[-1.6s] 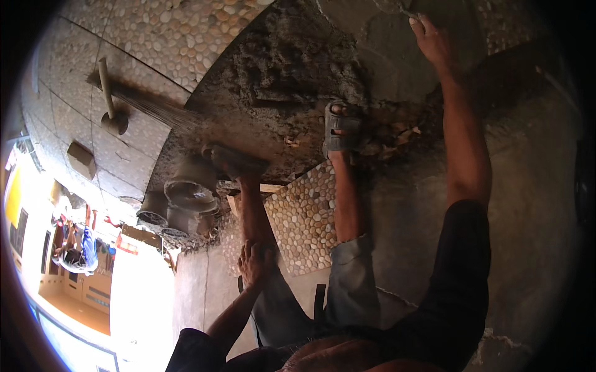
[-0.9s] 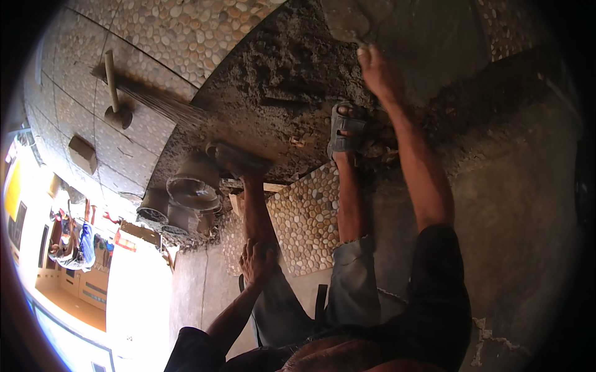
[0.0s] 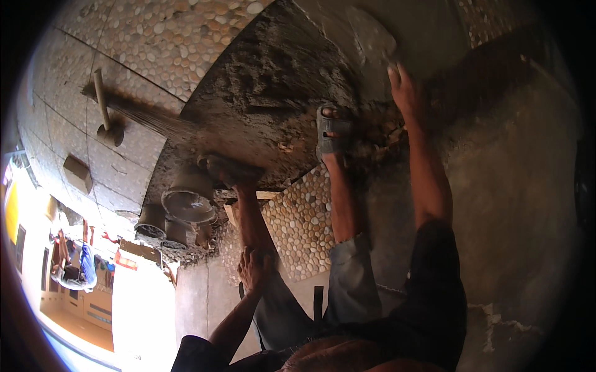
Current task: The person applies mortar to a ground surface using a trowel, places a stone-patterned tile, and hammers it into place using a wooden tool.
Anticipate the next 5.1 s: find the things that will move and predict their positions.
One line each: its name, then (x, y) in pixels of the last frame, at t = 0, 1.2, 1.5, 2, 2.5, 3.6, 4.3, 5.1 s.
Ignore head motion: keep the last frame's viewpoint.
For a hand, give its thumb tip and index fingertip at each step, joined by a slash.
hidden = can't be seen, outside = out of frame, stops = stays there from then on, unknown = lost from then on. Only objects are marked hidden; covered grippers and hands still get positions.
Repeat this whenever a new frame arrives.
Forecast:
metal trowel with wooden handle: (378, 43) (367, 44) (411, 57) (434, 43) (232, 166) (197, 199) stops
square brown pebble-patterned tile: (304, 226) (304, 226) (304, 226) (304, 226) (304, 226) (304, 226) (304, 226) (357, 296)
left hand: (268, 259)/(256, 250) (263, 258)/(251, 249) (258, 257)/(247, 250) (250, 259)/(243, 248) (254, 255)/(248, 244) (190, 263)/(190, 251) (194, 285)/(194, 274) (151, 288)/(143, 260)
right hand: (390, 70)/(398, 65) (371, 65)/(373, 69) (399, 95)/(413, 95) (405, 73)/(423, 75) (248, 215)/(244, 191) (346, 264)/(353, 256) (349, 222)/(352, 217) (329, 321)/(338, 315)

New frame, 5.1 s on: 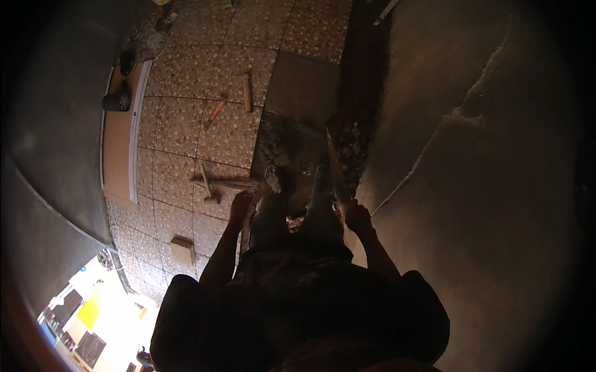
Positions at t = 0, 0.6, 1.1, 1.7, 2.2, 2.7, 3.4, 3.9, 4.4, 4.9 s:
square brown pebble-patterned tile: (335, 172) (223, 177) (187, 196) (242, 147) (289, 114) (277, 127) (326, 103) (300, 90) (307, 94) (307, 91)
left hand: (249, 199)/(247, 189) (214, 210)/(221, 187) (193, 228)/(196, 210) (224, 206)/(221, 181) (260, 148)/(261, 131) (244, 150)/(249, 140) (263, 145)/(269, 140) (250, 116)/(251, 113) (278, 115)/(278, 115) (275, 113)/(277, 113)
right hand: (348, 211)/(352, 206) (300, 212)/(291, 199) (286, 163)/(271, 140) (316, 100)/(316, 96) (358, 112)/(353, 116) (342, 154)/(333, 161) (305, 92)/(292, 102) (357, 92)/(351, 97) (350, 88)/(351, 92) (347, 86)/(347, 89)

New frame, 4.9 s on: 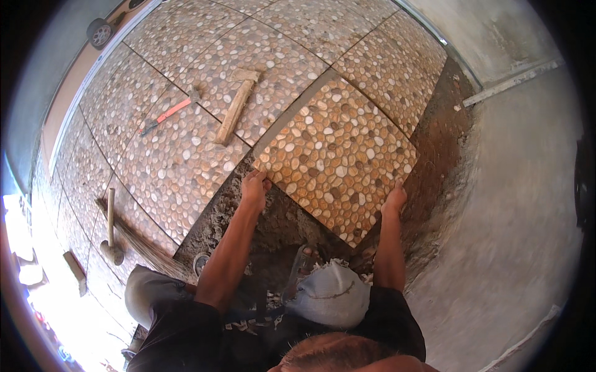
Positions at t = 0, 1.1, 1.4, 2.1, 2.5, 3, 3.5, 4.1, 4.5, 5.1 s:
left hand: (262, 170)/(265, 171) (270, 166)/(273, 168) (268, 165)/(272, 163) (294, 177)/(278, 159) (287, 180)/(292, 157) (285, 187)/(293, 157) (288, 185)/(297, 157) (282, 178)/(294, 152) (212, 132)/(215, 112) (150, 143)/(146, 129)
right hand: (402, 180)/(396, 182) (403, 176)/(397, 178) (401, 174)/(394, 175) (396, 180)/(401, 180) (360, 177)/(376, 164) (359, 178)/(374, 167) (363, 178)/(377, 166) (356, 170)/(365, 159) (213, 349)/(208, 342) outside/(219, 369)

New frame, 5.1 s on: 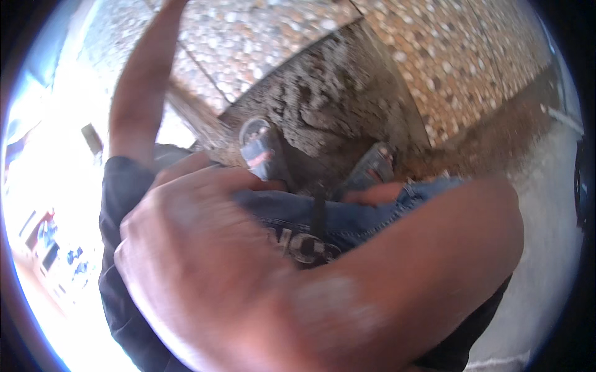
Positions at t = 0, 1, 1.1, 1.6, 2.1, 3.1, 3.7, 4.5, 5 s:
left hand: outside (320, 45)/(327, 29) (311, 58)/(315, 40) (140, 143)/(139, 145) (147, 153)/(144, 154) (191, 102)/(183, 91) (379, 19)/(385, 16) (381, 29)/(396, 19) (384, 31)/(399, 21)
right hand: (292, 284)/(285, 272) (344, 54)/(330, 32) (335, 49)/(324, 27) (321, 56)/(319, 34) (321, 56)/(324, 34) (247, 69)/(250, 56) (464, 58)/(463, 52) outside outside

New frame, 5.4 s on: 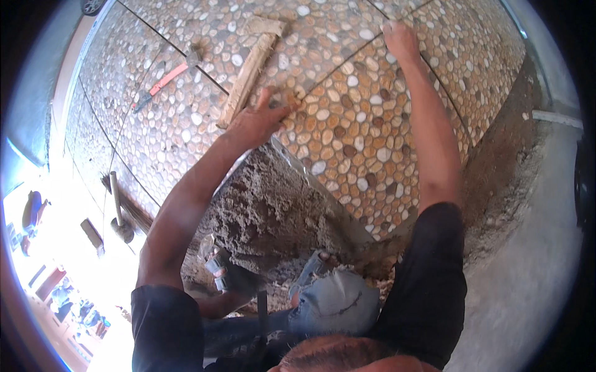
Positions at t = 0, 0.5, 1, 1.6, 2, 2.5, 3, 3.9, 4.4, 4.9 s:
left hand: (281, 129)/(296, 108) (283, 125)/(296, 101) (290, 139)/(292, 119) (264, 149)/(266, 132) (291, 168)/(296, 145) (290, 171)/(297, 144) (293, 170)/(296, 142) (296, 170)/(297, 141) (294, 170)/(296, 141) (284, 160)/(288, 137)
right hand: (381, 29)/(386, 28) (355, 92)/(355, 82) (297, 172)/(298, 160) (292, 115)/(291, 108) (288, 115)/(285, 110) (291, 116)/(289, 110) (352, 128)/(369, 105) (385, 135)/(404, 118) (382, 135)/(401, 118) (379, 131)/(398, 114)

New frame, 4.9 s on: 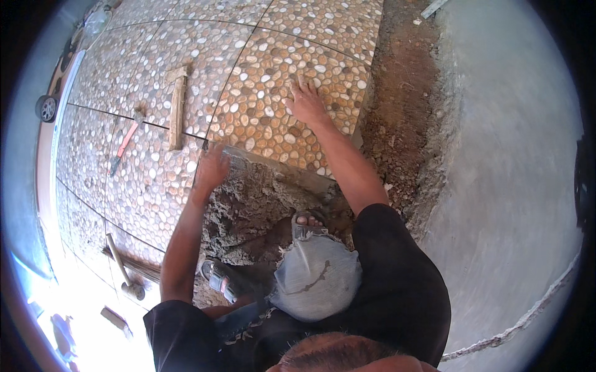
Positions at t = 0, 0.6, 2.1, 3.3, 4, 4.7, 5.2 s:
left hand: (226, 158)/(222, 140) (213, 164)/(217, 141) (227, 145)/(241, 130) (259, 154)/(274, 138) (259, 154)/(272, 136) (274, 118)/(276, 91) (270, 117)/(271, 92)
right hand: (286, 101)/(294, 81) (313, 134)/(327, 111) (316, 136)/(327, 113) (321, 133)/(330, 110) (318, 134)/(328, 110) (314, 135)/(324, 112) (318, 121)/(326, 97)

